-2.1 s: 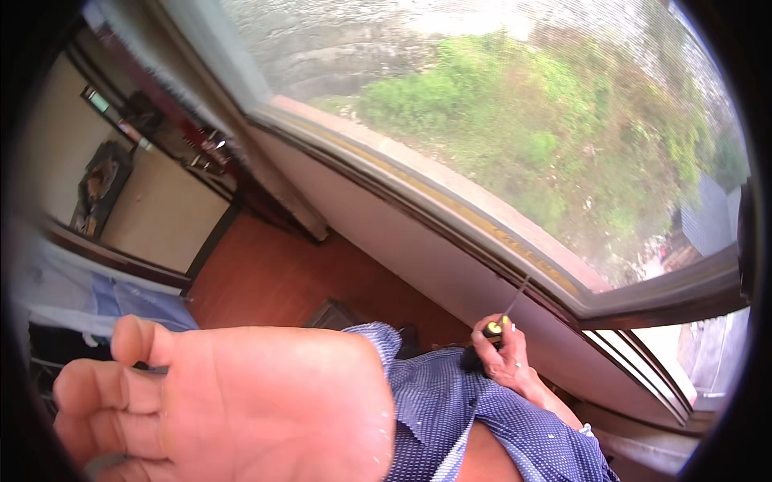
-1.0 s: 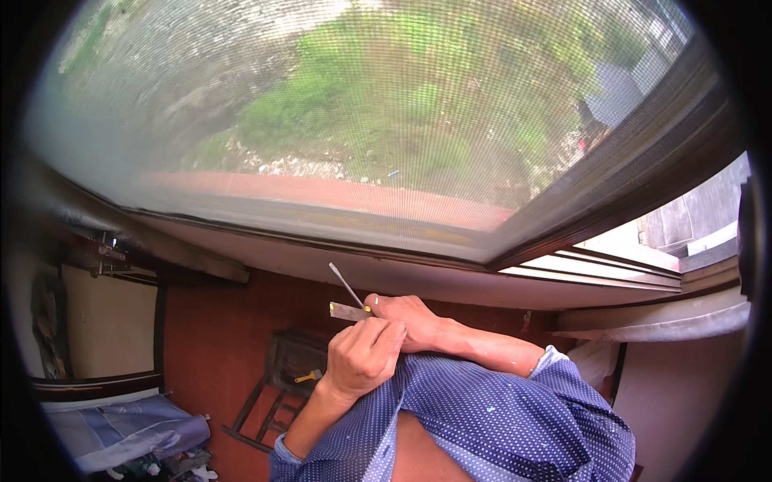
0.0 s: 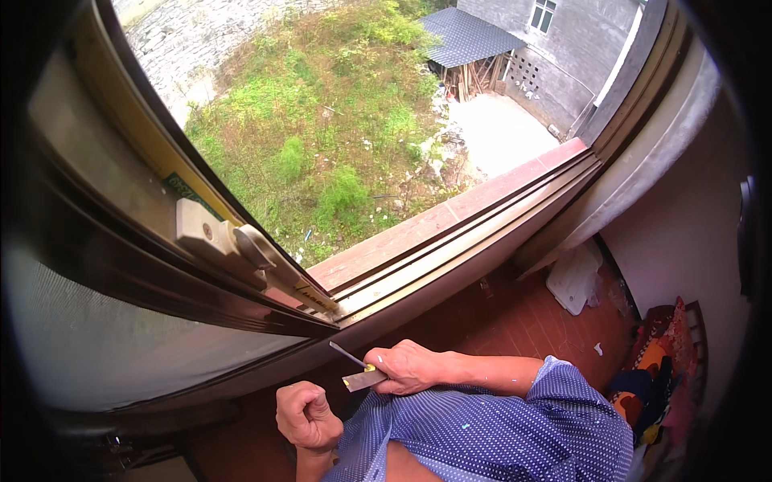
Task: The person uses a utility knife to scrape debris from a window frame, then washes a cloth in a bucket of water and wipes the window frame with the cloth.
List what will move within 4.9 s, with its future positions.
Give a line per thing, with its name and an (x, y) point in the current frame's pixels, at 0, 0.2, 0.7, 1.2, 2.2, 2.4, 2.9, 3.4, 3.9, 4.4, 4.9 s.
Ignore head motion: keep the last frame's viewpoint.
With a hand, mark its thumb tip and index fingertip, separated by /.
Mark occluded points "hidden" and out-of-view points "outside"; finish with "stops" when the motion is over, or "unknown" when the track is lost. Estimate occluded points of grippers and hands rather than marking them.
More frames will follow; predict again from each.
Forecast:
black and yellow screwdriver: (369, 366) (376, 340) (463, 262) (467, 233) (452, 223) (428, 231) (409, 236) (407, 217) (411, 221) (414, 224) (417, 227)
flat blade tool with blue and orange handle: (375, 378) (381, 354) (473, 261) (479, 231) (462, 215) (433, 226) (418, 237) hidden hidden hidden hidden
thin amber stick tool: hidden hidden (439, 282) (451, 264) (438, 255) (417, 258) hidden hidden hidden hidden hidden
left hand: (322, 390)/(315, 392) (327, 373)/(320, 375) (355, 265)/(353, 261) (444, 272)/(426, 260) (399, 275)/(396, 275) (364, 268)/(361, 272) (338, 251)/(336, 252) (331, 253)/(324, 251) (362, 249)/(350, 242) (376, 255)/(364, 242) (363, 255)/(356, 250)
right hand: (377, 385)/(377, 368) (378, 362)/(383, 346) (449, 271)/(454, 270) (458, 246)/(456, 246) (442, 230)/(439, 243) (423, 238)/(419, 247) (405, 245)/(402, 249) (393, 244)/(390, 240) (402, 226)/(396, 230) (401, 222)/(397, 225) (406, 238)/(405, 244)

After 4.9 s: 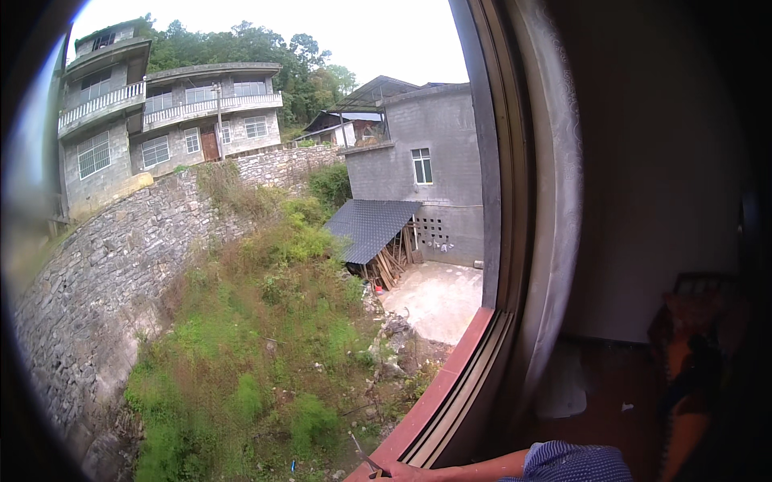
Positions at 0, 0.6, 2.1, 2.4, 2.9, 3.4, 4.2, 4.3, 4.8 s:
black and yellow screwdriver: (376, 469) (380, 474) outside outside outside outside outside stops
flat blade tool with blue and orange handle: hidden (384, 463) outside outside outside outside outside outside outside
right hand: outside (376, 480)/outside outside outside outside outside outside stops

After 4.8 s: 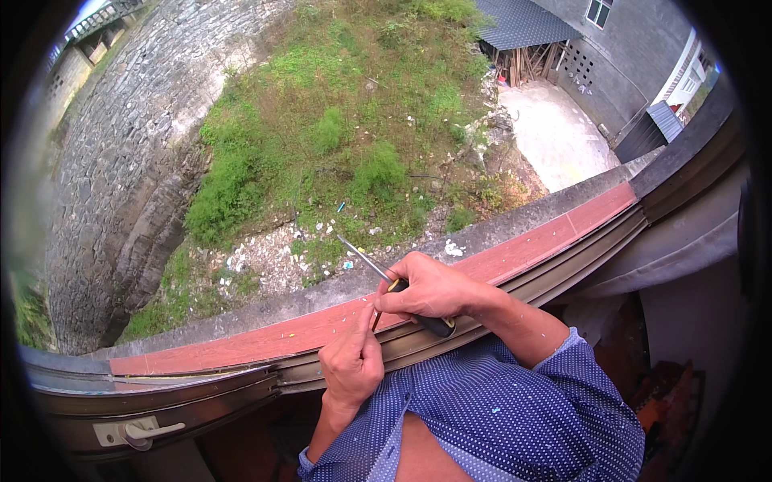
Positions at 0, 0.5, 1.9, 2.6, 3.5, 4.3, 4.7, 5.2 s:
black and yellow screwdriver: (396, 284) (396, 286) (394, 287) (395, 289) (402, 283) (613, 246) (606, 241) (608, 242)
flat blade tool with blue and orange handle: (399, 278) (400, 274) (401, 276) (405, 278) (413, 270) (604, 270) (609, 252) (623, 238)
left hand: (365, 331)/(370, 303) (365, 331)/(368, 302) (345, 330)/(359, 298) (353, 330)/(363, 296) (362, 329)/(365, 294) (351, 321)/(358, 295) stops
right hand: (379, 305)/(387, 306) (377, 306)/(383, 307) (371, 308)/(374, 303) (370, 305)/(374, 302) (378, 294)/(379, 297) (599, 241)/(598, 247) (596, 231)/(603, 244) (625, 217)/(623, 224)

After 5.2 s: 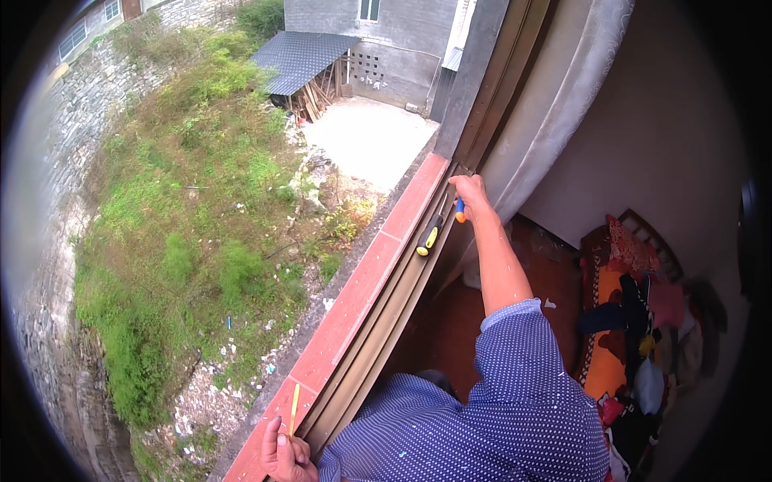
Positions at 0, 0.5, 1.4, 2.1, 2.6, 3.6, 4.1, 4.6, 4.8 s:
flat blade tool with blue and orange handle: (461, 199) (455, 182) (441, 195) stops
thin amber stick tool: (293, 418) (294, 419) (259, 375) (245, 357) (243, 370) (245, 365) (247, 371) stops
left hand: (281, 436)/(274, 414) (280, 440)/(277, 422) (254, 399)/(251, 368) (229, 384)/(227, 359) (232, 387)/(230, 360) (230, 391)/(224, 365) (225, 395)/(217, 368) stops
right hand: (453, 178)/(456, 185) (448, 188)/(464, 174) (259, 390)/(247, 382) (244, 365)/(249, 368) (242, 374)/(263, 388) (245, 367)/(266, 377) (249, 375)/(266, 377) stops

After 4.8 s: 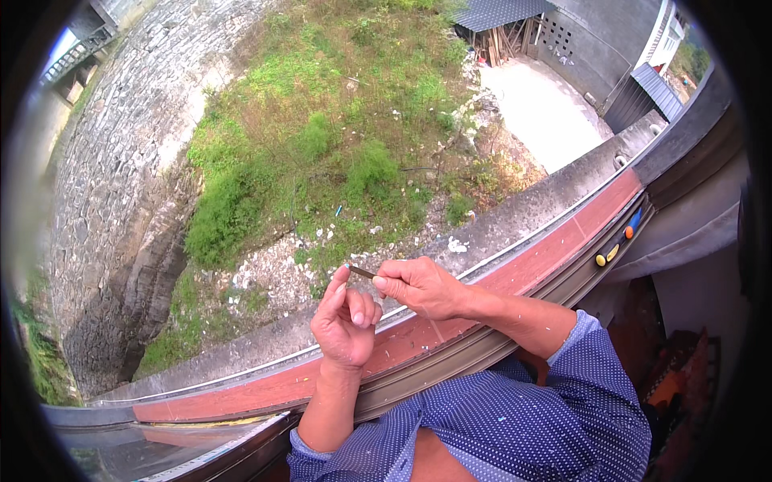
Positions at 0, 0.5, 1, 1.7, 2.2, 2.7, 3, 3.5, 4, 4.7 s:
thin amber stick tool: (375, 277) (375, 277) (376, 280) (377, 277) (397, 266) (394, 267) (393, 268) (393, 269) (392, 269) (386, 277)
left hand: (337, 289)/(344, 261) (339, 289)/(346, 262) (341, 290)/(348, 264) (348, 291)/(357, 268) (352, 292)/(364, 270) (368, 295)/(376, 273) (368, 294)/(374, 272) (368, 295)/(375, 275) stops

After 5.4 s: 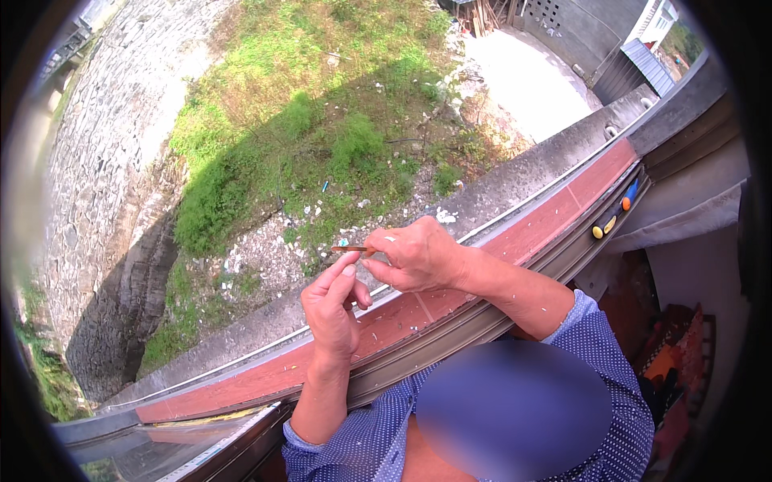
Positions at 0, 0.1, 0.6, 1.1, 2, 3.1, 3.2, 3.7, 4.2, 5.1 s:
thin amber stick tool: (367, 249) (368, 249) (364, 253) (362, 253) (364, 252) (365, 249) (366, 247) (390, 226) (391, 227) (399, 228)
left hand: (348, 268)/(356, 252) (348, 268)/(357, 252) (350, 268)/(360, 252) (349, 269)/(360, 253) (349, 269)/(361, 255) (352, 268)/(361, 254) (353, 270)/(362, 254) (356, 275)/(358, 250) (361, 277)/(358, 248) (365, 280)/(360, 250)
right hand: (372, 262)/(375, 251) (372, 263)/(375, 251) (374, 260)/(378, 252) (377, 255)/(370, 247) (375, 257)/(376, 251) (373, 254)/(372, 248) (373, 253)/(373, 247) (372, 245)/(377, 246) (365, 248)/(374, 262) (367, 250)/(377, 257)

